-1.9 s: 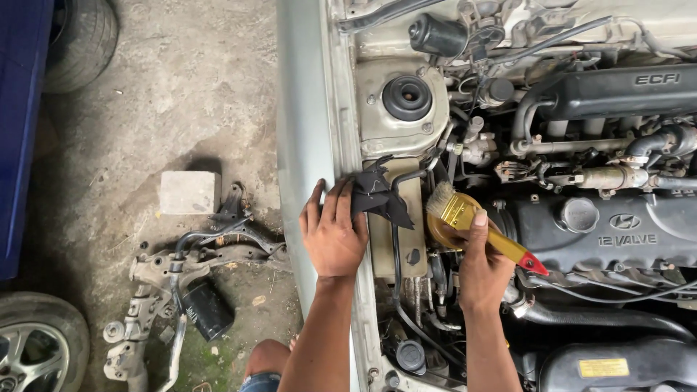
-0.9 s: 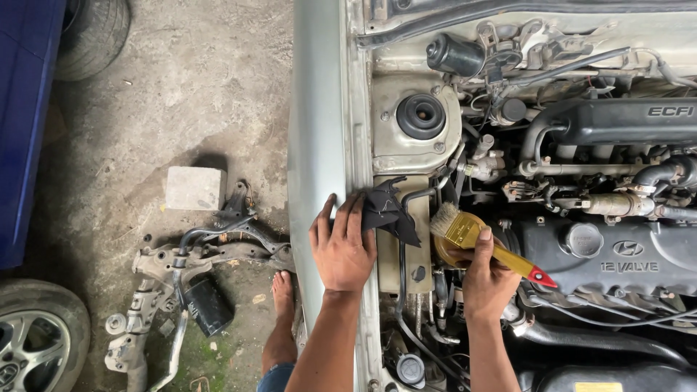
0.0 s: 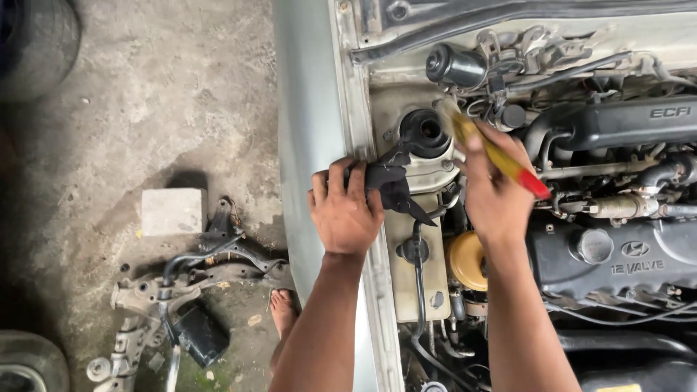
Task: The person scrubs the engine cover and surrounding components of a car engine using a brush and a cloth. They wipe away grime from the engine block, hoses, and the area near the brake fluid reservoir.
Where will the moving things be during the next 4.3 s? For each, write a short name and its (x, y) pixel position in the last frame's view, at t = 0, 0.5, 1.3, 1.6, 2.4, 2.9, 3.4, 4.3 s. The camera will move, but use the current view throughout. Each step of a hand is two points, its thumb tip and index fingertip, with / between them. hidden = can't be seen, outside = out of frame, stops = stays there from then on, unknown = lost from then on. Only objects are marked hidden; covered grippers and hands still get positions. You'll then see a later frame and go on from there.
yellow paintbrush with red tip: (492, 152) (391, 79) (381, 84) (387, 89) (395, 66) (376, 81) (379, 72) (403, 68)
dark cloth rag: (392, 185) (391, 169) stops
left hand: (369, 192)/(363, 168) (377, 174)/(366, 154) (375, 176)/(367, 154) (373, 180)/(367, 152) stops
right hand: (474, 136)/(474, 127) (386, 83)/(384, 67) (387, 99)/(400, 106) (397, 87)/(411, 115) (390, 71)/(402, 87) (389, 89)/(404, 100) (388, 84)/(393, 94) (397, 77)/(423, 92)

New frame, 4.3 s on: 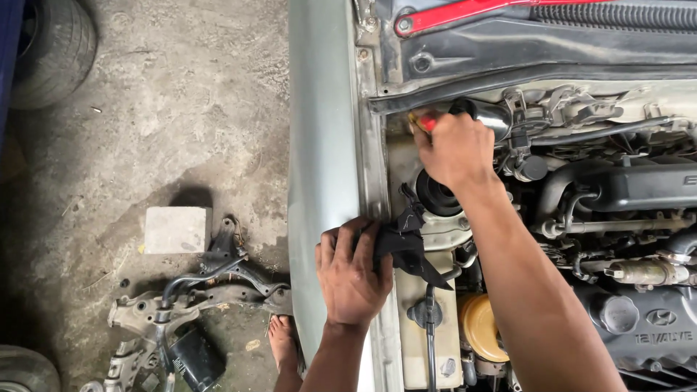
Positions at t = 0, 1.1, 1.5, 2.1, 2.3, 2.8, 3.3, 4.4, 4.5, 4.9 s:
yellow paintbrush with red tip: (420, 123) (405, 135) (391, 132) (429, 141) (433, 158) (441, 173) (458, 216) (544, 210) (540, 204) (547, 188)
dark cloth rag: (405, 242) (405, 240) (405, 243) (405, 241) (404, 246) (405, 258) (404, 265) stops
left hand: (384, 249)/(378, 223) (385, 249)/(377, 223) (386, 250)/(377, 225) (386, 250)/(377, 224) (380, 255)/(377, 239) (386, 263)/(377, 257) (387, 265)/(378, 259) (389, 264)/(379, 261) (389, 265)/(379, 260) (391, 261)/(380, 255)
right hand: (414, 132)/(441, 148) (408, 152)/(428, 160) (409, 137)/(424, 164) (415, 157)/(399, 152) (418, 181)/(417, 172) (424, 187)/(422, 182) (435, 223)/(429, 218) (532, 198)/(523, 224) (525, 197)/(529, 224) (523, 178)/(537, 194)

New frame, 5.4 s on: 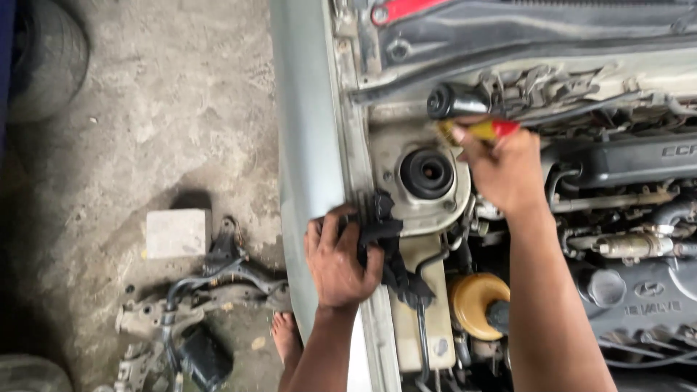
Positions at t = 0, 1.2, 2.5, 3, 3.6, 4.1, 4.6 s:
yellow paintbrush with red tip: (476, 131) (423, 174) (464, 156) (461, 159) (423, 198) (456, 240) (487, 245)
right hand: (450, 137)/(457, 141) (401, 182)/(400, 176) (451, 156)/(458, 160) (436, 158)/(432, 153) (403, 208)/(399, 217) (435, 247)/(431, 247) (476, 259)/(478, 229)

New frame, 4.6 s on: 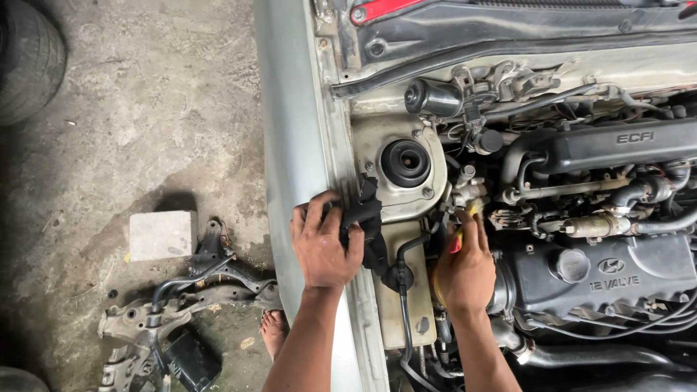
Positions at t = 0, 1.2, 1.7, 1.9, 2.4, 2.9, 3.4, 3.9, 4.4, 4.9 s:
yellow paintbrush with red tip: (463, 226) (436, 234) stops
dark cloth rag: (370, 226) (399, 207) (430, 207) (392, 212) (367, 128) (406, 135) (379, 113) (409, 148) (383, 145) (398, 148)
left hand: (352, 226)/(345, 226) (386, 199)/(378, 182) (424, 219)/(425, 208) (375, 220)/(380, 212) (365, 136)/(372, 127) (408, 122)/(405, 114) (378, 118)/(388, 120) (405, 136)/(411, 127) (443, 166)/(431, 155) (444, 166)/(439, 167)
right hand: (453, 240)/(454, 212) (435, 239)/(433, 220) (432, 237)/(436, 223) (431, 236)/(433, 221) (432, 233)/(432, 218) (436, 232)/(436, 211) (440, 232)/(436, 210) (435, 231)/(436, 209) (434, 233)/(436, 210) (429, 232)/(431, 220)

